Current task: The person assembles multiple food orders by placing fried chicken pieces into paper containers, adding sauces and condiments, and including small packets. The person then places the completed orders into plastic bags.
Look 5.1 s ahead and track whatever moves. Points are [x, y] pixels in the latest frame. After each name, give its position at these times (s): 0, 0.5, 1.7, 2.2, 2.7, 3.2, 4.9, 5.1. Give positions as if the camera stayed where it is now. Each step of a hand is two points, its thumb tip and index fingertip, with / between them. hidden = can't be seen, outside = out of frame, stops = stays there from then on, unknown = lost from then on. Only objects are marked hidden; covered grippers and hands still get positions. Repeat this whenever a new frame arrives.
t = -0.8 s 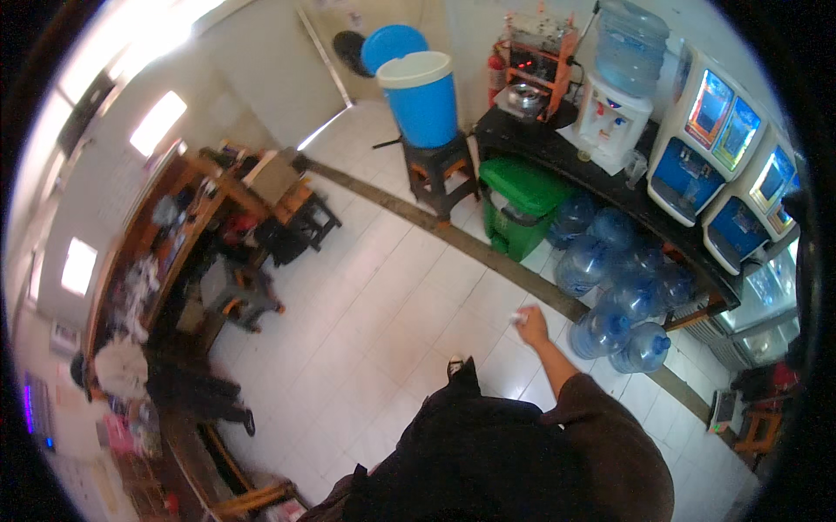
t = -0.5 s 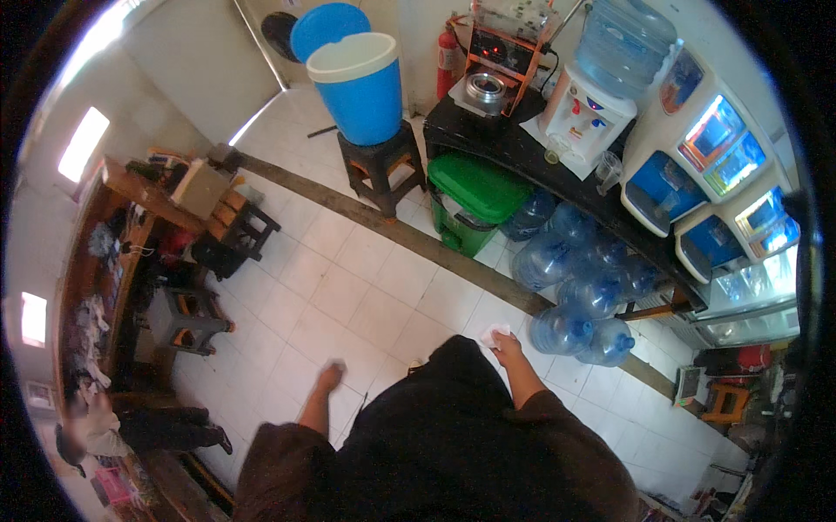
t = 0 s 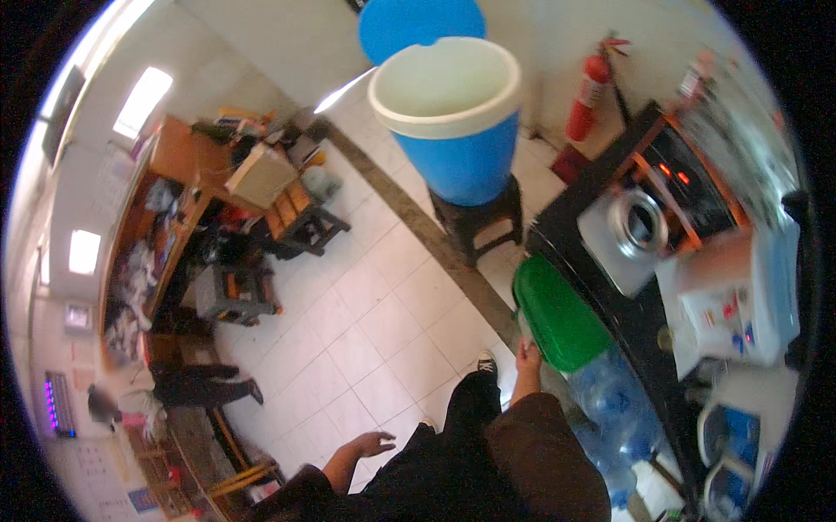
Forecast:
left hand: [394, 444]/[392, 433] [385, 425]/[382, 419] [465, 315]/[464, 303] [529, 451]/[529, 443] [632, 498]/[632, 492] outside unknown
right hand: [533, 341]/[532, 337] [565, 324]/[575, 328] [445, 521]/[454, 508] outside outside outside unknown

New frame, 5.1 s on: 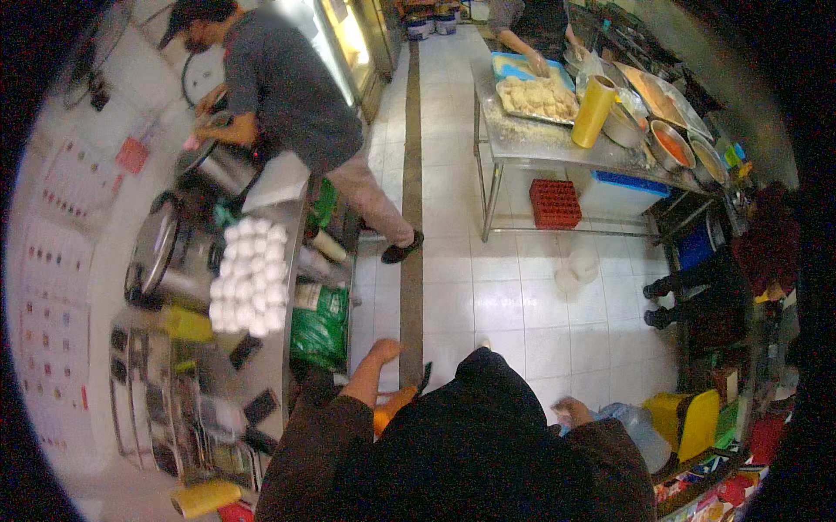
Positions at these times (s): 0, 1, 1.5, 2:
left hand: [406, 346]/[397, 345] [360, 196]/[361, 205] [367, 123]/[367, 130] [376, 80]/[375, 84]
right hand: [555, 406]/[554, 405] [461, 118]/[460, 126] [431, 78]/[433, 80] [487, 77]/[489, 82]

